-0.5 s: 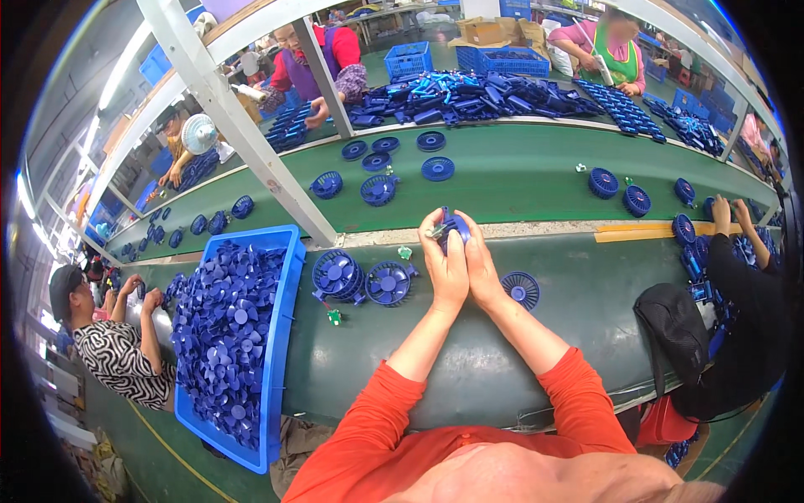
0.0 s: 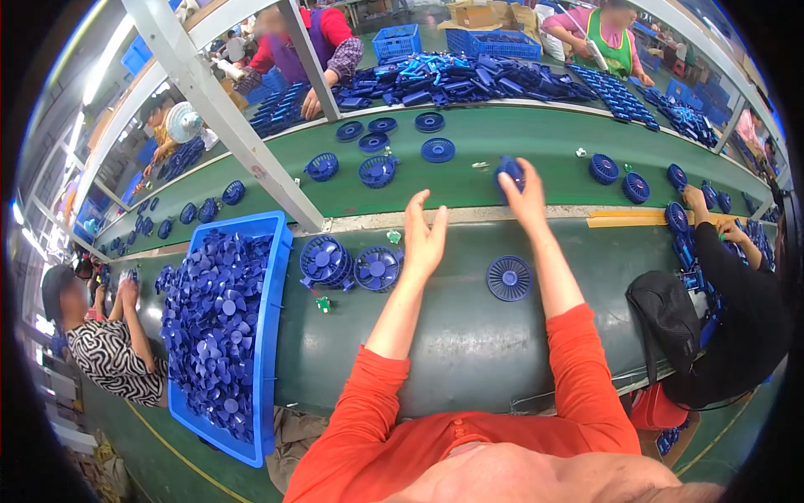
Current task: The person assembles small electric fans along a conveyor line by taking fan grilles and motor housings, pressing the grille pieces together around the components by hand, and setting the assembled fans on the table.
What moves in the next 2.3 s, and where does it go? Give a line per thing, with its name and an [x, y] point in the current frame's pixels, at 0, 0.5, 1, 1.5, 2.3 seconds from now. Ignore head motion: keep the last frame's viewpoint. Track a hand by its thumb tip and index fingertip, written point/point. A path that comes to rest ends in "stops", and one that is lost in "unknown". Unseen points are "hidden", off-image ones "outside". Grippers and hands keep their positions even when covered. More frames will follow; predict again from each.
assembled blue fan head: [509, 176] [532, 148] stops
blue fan housing with blades and wired circuit board: [377, 171] [389, 159] [412, 175] [424, 216] [403, 185]
round blue fan grille: [437, 150] [444, 144] [457, 146] [434, 198] [418, 192]
left hand: [437, 209]/[419, 192] [390, 172]/[379, 152] [399, 171]/[389, 169] [404, 199]/[429, 189] [399, 204]/[399, 192]
right hand: [498, 179]/[511, 160] [444, 171]/[444, 147] [466, 155]/[475, 160] [445, 198]/[441, 178] [425, 224]/[422, 185]

